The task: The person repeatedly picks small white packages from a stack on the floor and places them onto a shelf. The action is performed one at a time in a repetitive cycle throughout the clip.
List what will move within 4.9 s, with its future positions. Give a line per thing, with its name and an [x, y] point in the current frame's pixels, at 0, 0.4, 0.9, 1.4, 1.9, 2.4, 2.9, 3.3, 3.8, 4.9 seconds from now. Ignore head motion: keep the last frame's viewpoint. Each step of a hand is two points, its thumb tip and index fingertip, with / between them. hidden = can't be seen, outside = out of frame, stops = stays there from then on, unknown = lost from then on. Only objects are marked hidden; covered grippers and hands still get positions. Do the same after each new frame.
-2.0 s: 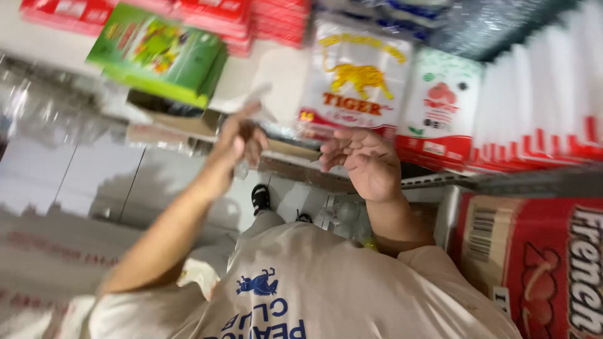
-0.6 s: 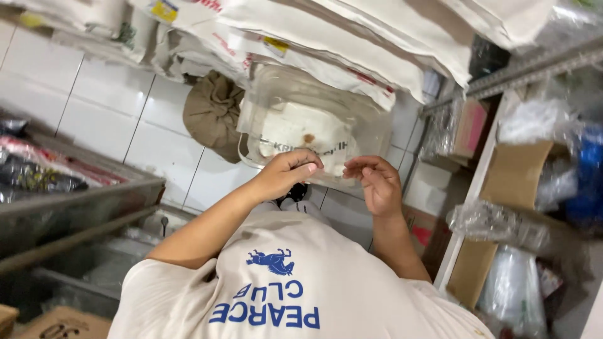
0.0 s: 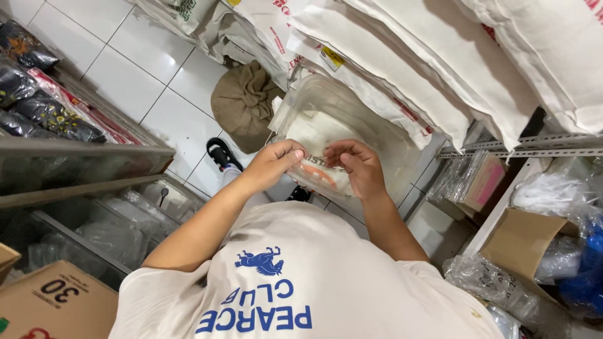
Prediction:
white package with red print: hidden outside outside outside [235, 57] [271, 51] [298, 78] [340, 54] [341, 64] [347, 84]
left hand: [300, 153]/[306, 156] [262, 107]/[269, 113] [186, 72]/[197, 79] [187, 78]/[197, 86] [237, 53]/[274, 74] [268, 36]/[314, 58] [282, 59]/[312, 66] [341, 118]/[349, 79] [309, 66]/[313, 19] [327, 76]/[340, 74]
right hand: [343, 156]/[334, 147] [302, 111]/[295, 107] outside outside [306, 36]/[301, 42] [273, 89]/[278, 64] [301, 87]/[321, 57] [353, 100]/[336, 66] [372, 104]/[337, 60] [321, 121]/[325, 114]

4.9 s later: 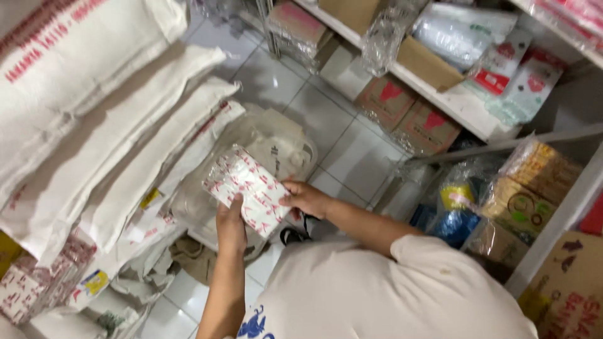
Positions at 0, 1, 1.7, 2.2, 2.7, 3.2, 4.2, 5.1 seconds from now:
white package with red print: [249, 190] [420, 42] outside outside outside outside hidden hidden
left hand: [239, 194]/[237, 180] [405, 69]/[404, 66] [360, 1]/[362, 0] outside outside outside outside [382, 99]/[383, 118]
right hand: [279, 200]/[272, 194] [441, 37]/[431, 28] outside outside outside outside outside [412, 82]/[396, 81]

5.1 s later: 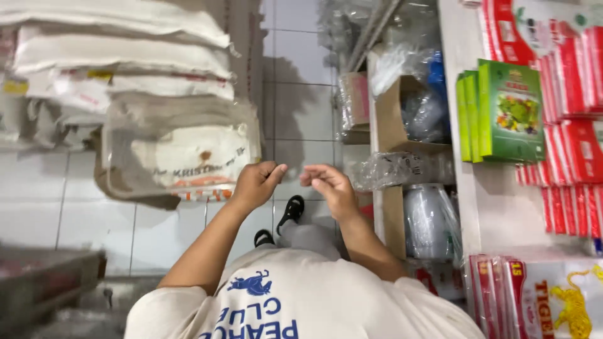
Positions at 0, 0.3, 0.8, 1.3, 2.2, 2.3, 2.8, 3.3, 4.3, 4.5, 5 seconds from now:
white package with red print: hidden hidden hidden hidden outside outside outside outside outside outside [8, 54]
left hand: [285, 165]/[275, 179] [259, 173]/[255, 189] [233, 163]/[241, 176] [218, 144]/[225, 163] [207, 144]/[212, 159] [218, 153]/[222, 167] [192, 145]/[197, 153] [68, 113]/[67, 114] [42, 71]/[40, 58] [56, 76]/[56, 69] [44, 67]/[40, 61]
right hand: [316, 178]/[308, 166] [280, 183]/[269, 174] [267, 158]/[256, 154] [246, 142]/[239, 142] [226, 154]/[221, 153] [229, 157]/[224, 156] [210, 147]/[204, 147] [134, 126]/[131, 126] [61, 71]/[67, 69] [55, 70]/[66, 68] [70, 53]/[62, 59]

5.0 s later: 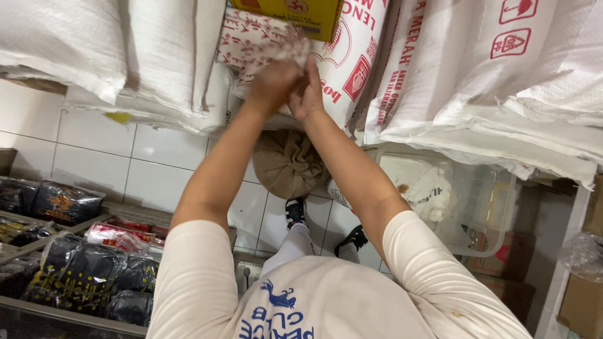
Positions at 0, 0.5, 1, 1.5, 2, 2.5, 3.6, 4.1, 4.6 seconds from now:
white package with red print: [269, 61] [301, 108] [322, 134] [330, 141] [325, 143] [321, 161] [556, 259] outside [582, 286]
white package with red print: hidden [242, 49] [245, 42] [252, 43] [251, 40] [251, 26] stops
left hand: [295, 81]/[296, 76] [263, 139]/[258, 126] [229, 55]/[227, 48] [245, 52]/[250, 53] [243, 59]/[247, 59] [258, 87]/[272, 89] [528, 218]/[547, 226] [592, 335]/outside [567, 278]/[581, 243]
right hand: [312, 64]/[289, 62] [324, 119]/[320, 106] [348, 149]/[345, 137] [354, 154]/[349, 143] [350, 153]/[342, 146] [353, 160]/[344, 152] [537, 238]/[591, 213] [599, 263]/[563, 229] [595, 268]/[555, 231]

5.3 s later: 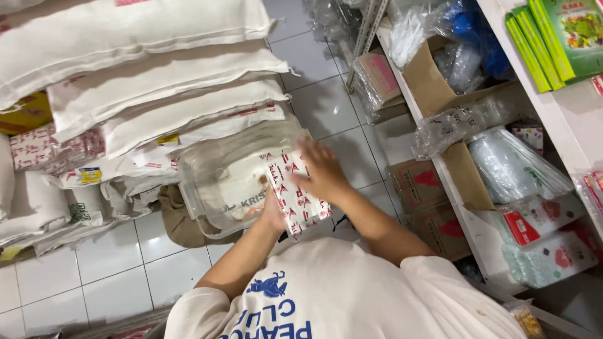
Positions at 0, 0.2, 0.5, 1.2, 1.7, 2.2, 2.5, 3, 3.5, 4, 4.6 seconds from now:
white package with red print: [296, 191] [318, 185] [376, 161] [409, 98] outside outside outside outside outside outside hidden
left hand: [282, 166]/[311, 164] [311, 159]/[344, 165] [346, 143]/[394, 150] [376, 108]/[380, 110] [369, 8]/[374, 8] outside outside outside outside [392, 21]/[398, 26] [353, 126]/[355, 141]
right hand: [290, 178]/[299, 140] [326, 160]/[324, 149] [393, 125]/[390, 127] [459, 83]/[453, 85] outside outside outside outside outside [428, 18]/[421, 10] [380, 99]/[370, 96]

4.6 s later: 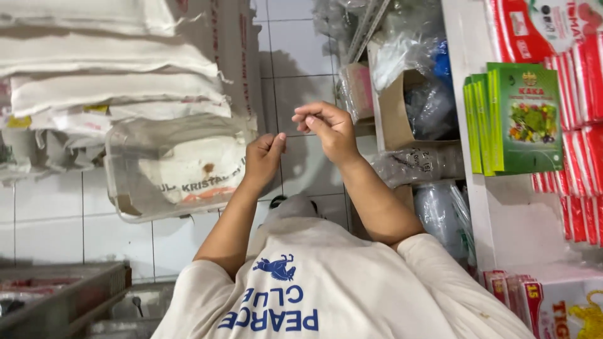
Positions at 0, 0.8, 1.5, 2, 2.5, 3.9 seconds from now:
left hand: [283, 135]/[285, 150] [171, 176]/[180, 181] [126, 183]/[130, 183] [79, 168]/[85, 168] [18, 189]/[30, 193] [35, 177]/[57, 175]
right hand: [310, 117]/[299, 110] [219, 163]/[212, 160] [174, 165]/[167, 165] [118, 166]/[111, 165] [55, 155]/[51, 155] [37, 124]/[35, 123]

